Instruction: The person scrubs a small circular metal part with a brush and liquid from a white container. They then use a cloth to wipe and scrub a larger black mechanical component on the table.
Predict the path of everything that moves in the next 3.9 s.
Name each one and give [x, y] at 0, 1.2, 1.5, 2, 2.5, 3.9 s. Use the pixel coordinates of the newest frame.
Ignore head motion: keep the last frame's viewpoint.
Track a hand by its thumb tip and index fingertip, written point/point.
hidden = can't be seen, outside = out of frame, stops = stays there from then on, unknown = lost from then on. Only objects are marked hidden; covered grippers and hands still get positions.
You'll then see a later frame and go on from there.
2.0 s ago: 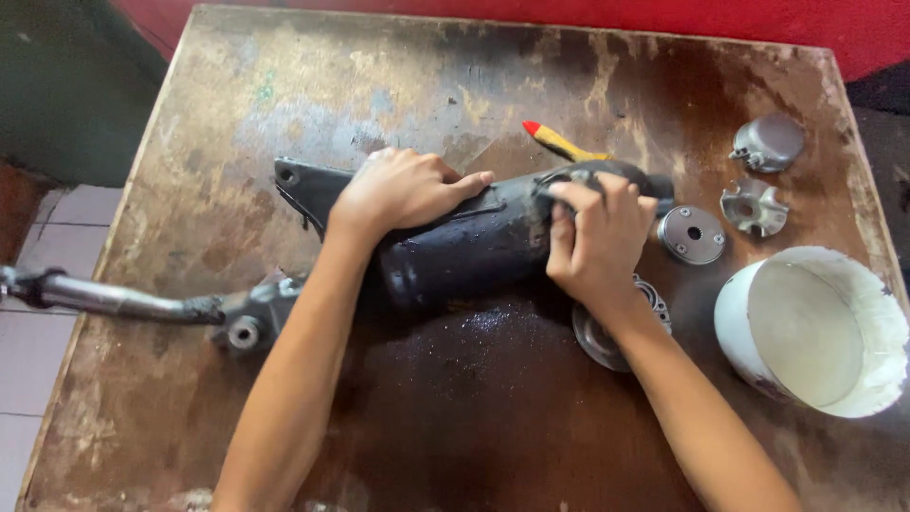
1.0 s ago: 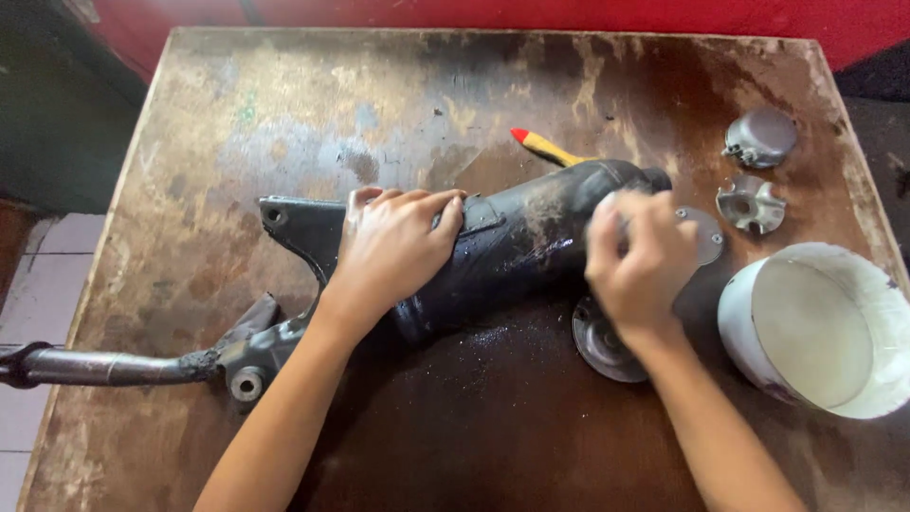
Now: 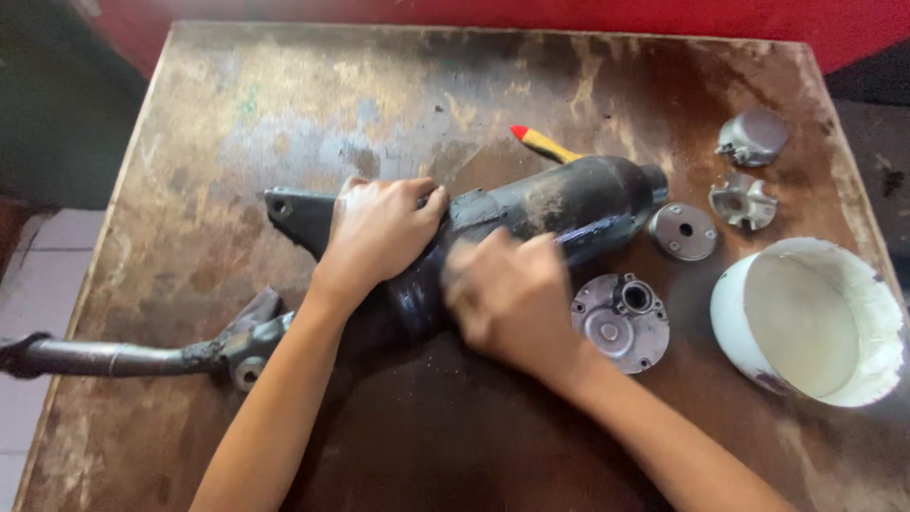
small gray cloth: [466, 256] [532, 256] [526, 272] [592, 171] [475, 229] [634, 181]
left hand: [443, 191]/[433, 195] [427, 182]/[421, 197] stops
right hand: [478, 247]/[484, 245] [564, 238]/[574, 241] [553, 251]/[571, 260] [565, 194]/[576, 205] [472, 235]/[485, 233] [596, 230]/[595, 228]

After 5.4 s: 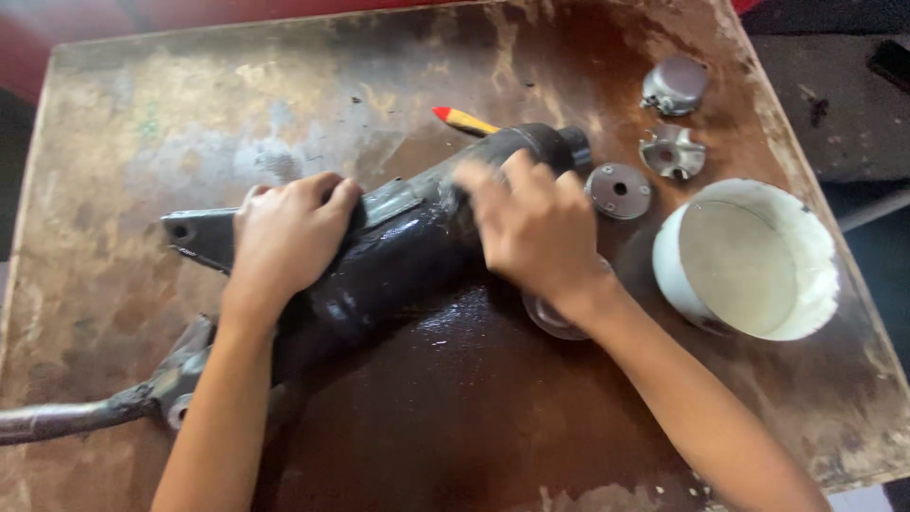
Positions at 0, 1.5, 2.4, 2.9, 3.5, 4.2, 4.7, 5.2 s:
black motorcycle exhaust muffler: [355, 282] [360, 272] [356, 271] [365, 284] [371, 280] [340, 268] [361, 266] [362, 266]
small gray cloth: [462, 196] [400, 216] [355, 189] [268, 226] [213, 207] [323, 251] [399, 199] [421, 251]
left hand: [350, 180]/[347, 189] [285, 183]/[284, 183] [265, 177]/[282, 183] [193, 184]/[155, 167] [188, 186]/[191, 165] [171, 180]/[173, 166] stops
right hand: [485, 192]/[470, 172] [382, 244]/[387, 224] [338, 198]/[348, 199] [263, 238]/[266, 218] [219, 228]/[205, 210] [323, 272]/[332, 265] [380, 239]/[385, 231] [432, 256]/[431, 234]

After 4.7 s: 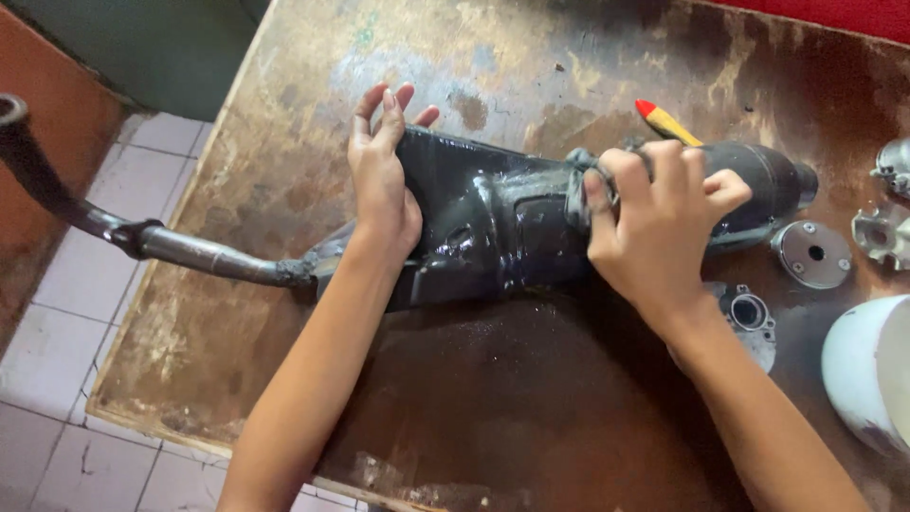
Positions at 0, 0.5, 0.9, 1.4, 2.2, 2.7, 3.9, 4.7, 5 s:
small gray cloth: [590, 182] [582, 240] [679, 157] [608, 205] [656, 165] [606, 233] [425, 217] [442, 293] [435, 290]
left hand: [389, 100]/[388, 87] [384, 101]/[384, 87] [381, 104]/[372, 89] [541, 184]/[537, 170] [537, 214]/[532, 178] [538, 210]/[537, 178] [491, 314]/[423, 219] [491, 315]/[422, 233] [483, 307]/[423, 226]
right hand: [553, 215]/[563, 209] [591, 248]/[601, 226] [652, 188]/[677, 173] [625, 209]/[635, 187] [653, 193]/[656, 167] [617, 245]/[622, 222] [442, 222]/[437, 200] [474, 268]/[458, 257] [467, 270]/[458, 247]

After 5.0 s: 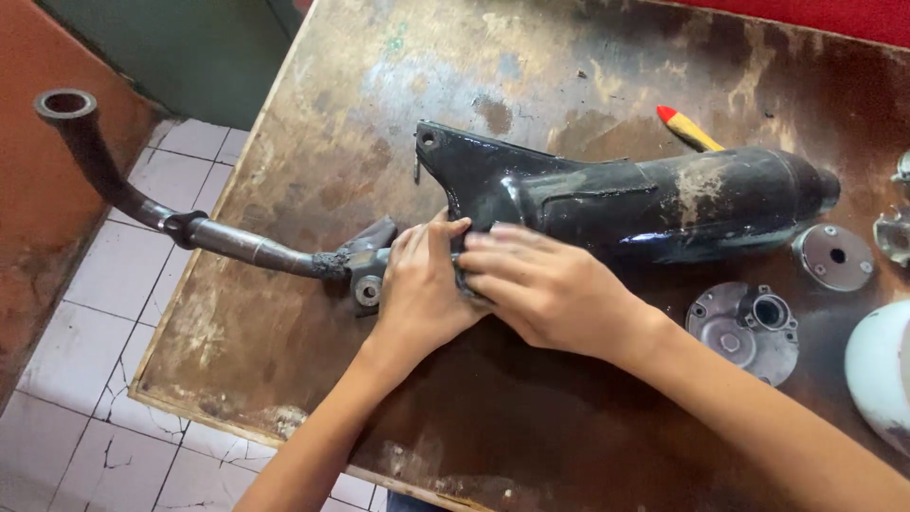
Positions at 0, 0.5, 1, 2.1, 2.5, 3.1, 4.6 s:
black motorcycle exhaust muffler: [529, 222] [538, 237] [528, 235] [527, 238] [526, 238] [533, 240] [535, 250]
small gray cloth: [469, 277] [544, 192] [551, 267] [735, 165] [697, 184] [716, 171] [499, 178]
left hand: [510, 299]/[455, 219] [513, 306]/[454, 224] [508, 305]/[452, 230] [504, 312]/[475, 208] [504, 309]/[476, 203] [509, 310]/[478, 208] [507, 313]/[471, 222]
right hand: [499, 260]/[492, 237] [549, 219]/[541, 212] [604, 258]/[583, 250] [700, 209]/[694, 196] [707, 215]/[716, 205] [694, 219]/[692, 225] [496, 188]/[494, 182]

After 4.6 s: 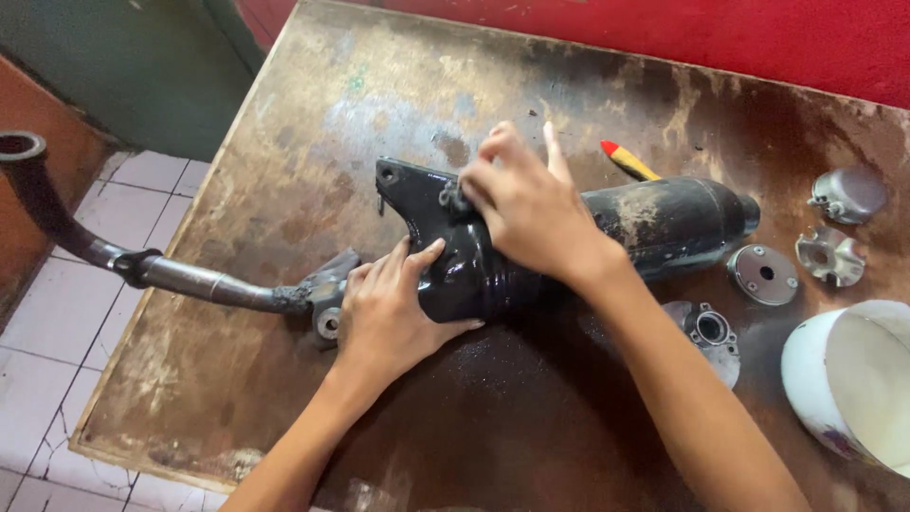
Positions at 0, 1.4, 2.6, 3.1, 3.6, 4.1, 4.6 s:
small gray cloth: [461, 196] [560, 273] [596, 223] [564, 258] [513, 194] [580, 202] [505, 224]
right hand: [458, 206]/[456, 201] [578, 268]/[601, 268] [622, 226]/[622, 221] [550, 227]/[548, 221] [532, 186]/[543, 191] [548, 188]/[561, 206] [525, 225]/[532, 225]

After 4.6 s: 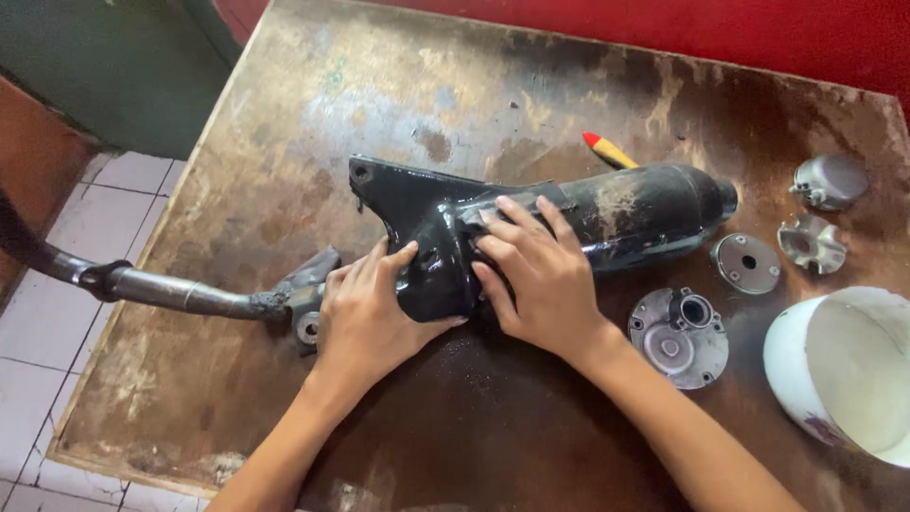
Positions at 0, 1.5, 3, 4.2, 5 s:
small gray cloth: [486, 225] [591, 207] [531, 211] [542, 248] [557, 198]
left hand: [458, 326]/[406, 244] [457, 327]/[407, 237] [460, 324]/[412, 238] [544, 176]/[502, 197] [540, 171]/[495, 196]
right hand: [507, 225]/[513, 225] [565, 211]/[570, 202] [542, 193]/[534, 192] [556, 249]/[568, 233] [561, 202]/[571, 197]

